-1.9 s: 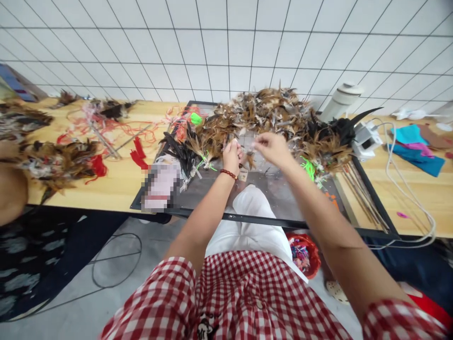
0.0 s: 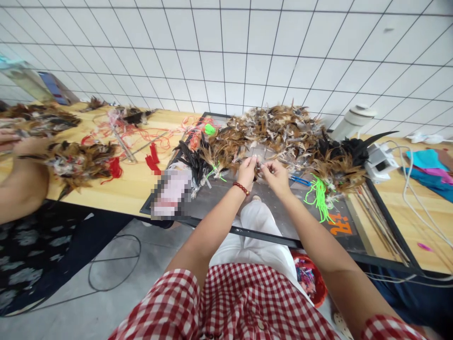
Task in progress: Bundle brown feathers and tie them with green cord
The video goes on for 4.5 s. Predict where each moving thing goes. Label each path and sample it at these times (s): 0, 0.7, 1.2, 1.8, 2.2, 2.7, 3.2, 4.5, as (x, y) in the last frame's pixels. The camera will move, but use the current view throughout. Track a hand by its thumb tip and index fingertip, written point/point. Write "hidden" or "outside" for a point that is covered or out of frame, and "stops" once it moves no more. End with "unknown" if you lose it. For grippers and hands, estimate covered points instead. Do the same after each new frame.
small bunch of brown feathers: (258, 170) (252, 171) (256, 169) (258, 172) (252, 168) (266, 175) (268, 173) (273, 170)
left hand: (255, 157)/(258, 162) (249, 151)/(251, 160) (256, 154)/(258, 163) (261, 154)/(261, 162) (250, 154)/(248, 157) (272, 163)/(269, 170) (268, 161)/(266, 171) (261, 157)/(258, 154)
right hand: (263, 166)/(262, 169) (263, 177)/(265, 173) (264, 164)/(265, 169) (260, 164)/(261, 170) (259, 171)/(263, 167) (269, 162)/(267, 160) (272, 162)/(264, 159) (283, 156)/(283, 158)

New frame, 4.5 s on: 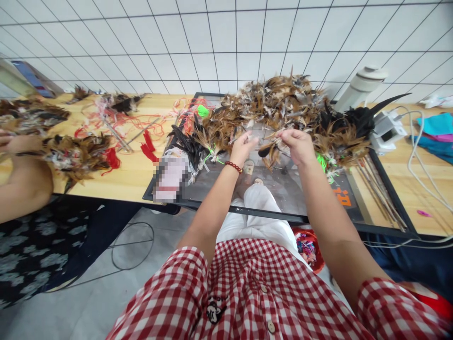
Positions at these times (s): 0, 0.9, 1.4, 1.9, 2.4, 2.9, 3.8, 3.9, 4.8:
small bunch of brown feathers: (270, 149) (263, 153) (263, 156) (249, 152) (252, 154) (255, 154) (254, 152) (254, 152) (262, 155)
left hand: (257, 136)/(255, 134) (266, 137)/(267, 135) (273, 146)/(266, 154) (250, 133)/(250, 139) (256, 138)/(255, 143) (260, 141)/(257, 143) (254, 136)/(254, 142) unknown
right hand: (280, 132)/(281, 136) (265, 139)/(267, 142) (261, 140)/(263, 143) (264, 152)/(264, 150) (265, 143)/(265, 147) (262, 150)/(263, 154) (260, 143)/(261, 140) (259, 144)/(260, 140) (264, 141)/(264, 142)

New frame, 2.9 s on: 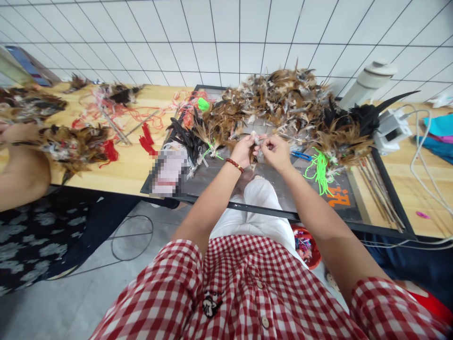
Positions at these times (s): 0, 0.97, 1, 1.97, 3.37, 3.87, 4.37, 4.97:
small bunch of brown feathers: (255, 150) (254, 148) (254, 148) (262, 152) (265, 151) (261, 149) (256, 145) (263, 149)
right hand: (262, 146)/(263, 150) (260, 139)/(262, 135) (259, 139)/(261, 136) (264, 137)/(265, 139) (264, 135)/(264, 135) (265, 134)/(266, 137) stops

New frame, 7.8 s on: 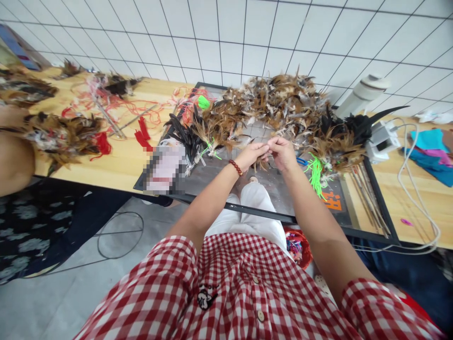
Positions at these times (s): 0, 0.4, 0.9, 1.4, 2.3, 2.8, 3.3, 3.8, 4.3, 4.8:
left hand: (274, 144)/(269, 152) (270, 140)/(265, 151) (263, 137)/(261, 145) (272, 141)/(265, 151) (269, 143)/(264, 152) (267, 141)/(266, 140) (266, 139)/(264, 147) (265, 142)/(263, 149) (268, 137)/(262, 146) (259, 132)/(256, 141)
right hand: (266, 142)/(270, 145) (268, 139)/(264, 138) (310, 124)/(298, 129) (264, 136)/(263, 144) (267, 141)/(264, 140) (270, 136)/(268, 142) unknown

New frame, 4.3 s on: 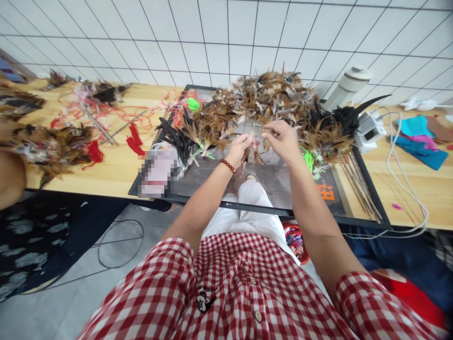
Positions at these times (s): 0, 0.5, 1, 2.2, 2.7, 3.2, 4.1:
left hand: (258, 133)/(253, 143) (249, 129)/(247, 138) (256, 137)/(254, 145) (258, 136)/(254, 147) (266, 150)/(258, 157) (263, 148)/(260, 156) (260, 152)/(257, 157)
right hand: (262, 132)/(263, 133) (298, 161)/(294, 163) (260, 138)/(256, 138) (257, 134)/(258, 137) (259, 141)/(258, 145) (262, 140)/(261, 144) (257, 144)/(263, 151)

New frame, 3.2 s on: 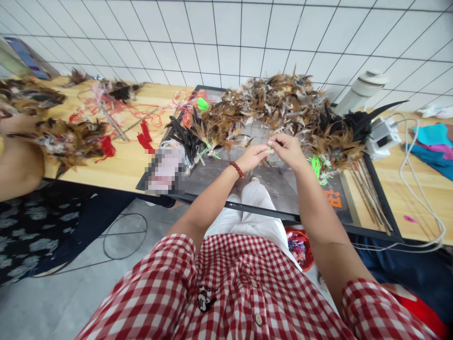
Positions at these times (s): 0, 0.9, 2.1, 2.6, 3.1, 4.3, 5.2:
small bunch of brown feathers: (265, 159) (268, 152) (264, 148) (261, 151) stops
green cord: (272, 153) (268, 162) (268, 167) stops
left hand: (270, 151)/(266, 158) (267, 154)/(263, 160) (262, 141)/(262, 140) (262, 130)/(258, 136) (263, 139)/(264, 140) (266, 143)/(265, 141) (262, 142)/(263, 141)
right hand: (269, 143)/(268, 147) (264, 146)/(270, 153) (270, 134)/(272, 137) (263, 139)/(265, 144) (267, 137)/(268, 142) (266, 138)/(267, 145) (264, 143)/(266, 146)

